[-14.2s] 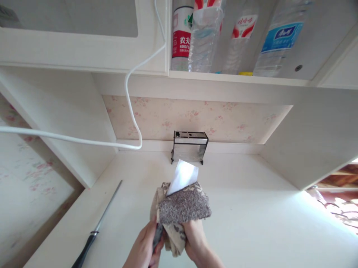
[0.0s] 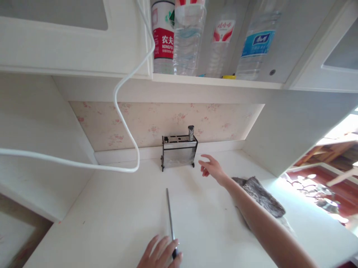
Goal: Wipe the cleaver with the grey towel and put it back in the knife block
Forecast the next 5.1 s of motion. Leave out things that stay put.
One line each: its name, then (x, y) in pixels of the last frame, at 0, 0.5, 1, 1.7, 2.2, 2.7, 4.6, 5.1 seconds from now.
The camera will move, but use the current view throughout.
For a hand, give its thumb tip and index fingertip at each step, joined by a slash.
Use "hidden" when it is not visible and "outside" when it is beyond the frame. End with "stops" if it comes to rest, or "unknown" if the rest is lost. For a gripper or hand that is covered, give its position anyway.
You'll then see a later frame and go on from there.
steel cleaver: (191, 134) (191, 134) (191, 134) (191, 134) (191, 134) (191, 134) (241, 131) (242, 134)
black-handled honing steel: (172, 227) (183, 209) (164, 118) (180, 122) (179, 133) (180, 133) (229, 133) (230, 134)
black and steel knife block: (179, 152) (179, 152) (179, 152) (179, 152) (179, 152) (179, 152) (225, 149) (224, 149)
left hand: (179, 265)/(183, 257) (182, 209)/(185, 209) (165, 113)/(157, 114) (185, 115)/(179, 116) (184, 134)/(180, 134) unknown
right hand: (199, 162)/(200, 157) (214, 203)/(210, 204) (213, 202)/(209, 203) (212, 200)/(208, 203) stops

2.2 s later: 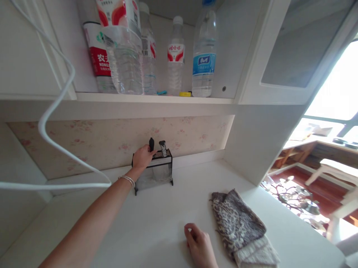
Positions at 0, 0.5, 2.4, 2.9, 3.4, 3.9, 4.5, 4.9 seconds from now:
steel cleaver: (163, 149) (163, 149) (212, 143) (215, 146) stops
black-handled honing steel: (152, 149) (153, 150) (202, 146) stops
black and steel knife block: (154, 172) (154, 172) (200, 163) (200, 163) (198, 168) stops

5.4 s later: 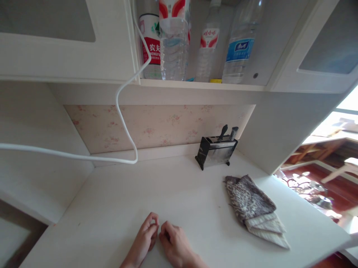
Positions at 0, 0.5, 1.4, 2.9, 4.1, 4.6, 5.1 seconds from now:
steel cleaver: (233, 134) (233, 134) (233, 134) (233, 134) (233, 134) (232, 136) (211, 135)
black-handled honing steel: (222, 135) (222, 135) (222, 135) (222, 135) (222, 135) (220, 135) (197, 134)
black and steel knife block: (217, 152) (217, 152) (217, 152) (217, 152) (218, 149) (216, 152) (196, 153)
left hand: (159, 223)/(156, 225) (160, 222)/(157, 226) (159, 220)/(158, 222) (157, 222)/(159, 227) (211, 160)/(206, 152) (212, 156)/(205, 142) (182, 166)/(182, 145)
right hand: (162, 234)/(161, 238) (162, 234)/(161, 239) (161, 239)/(160, 238) (162, 238)/(159, 238) (239, 143)/(240, 142) (236, 143)/(235, 142) (217, 147)/(215, 141)

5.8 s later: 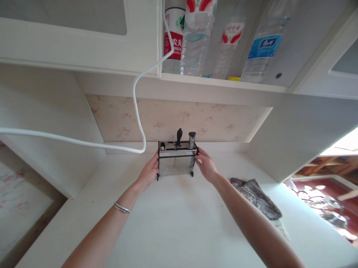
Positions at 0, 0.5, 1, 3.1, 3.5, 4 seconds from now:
black-handled honing steel: (178, 140) (179, 141) (179, 141) hidden (104, 211) (86, 235)
left hand: (161, 174)/(162, 150) (159, 201)/(161, 191) (161, 205)/(165, 200) unknown
right hand: (196, 157)/(195, 148) (188, 202)/(185, 196) (188, 204)/(183, 203) (189, 205)/(184, 205) (195, 162)/(200, 154) (185, 143)/(186, 144)

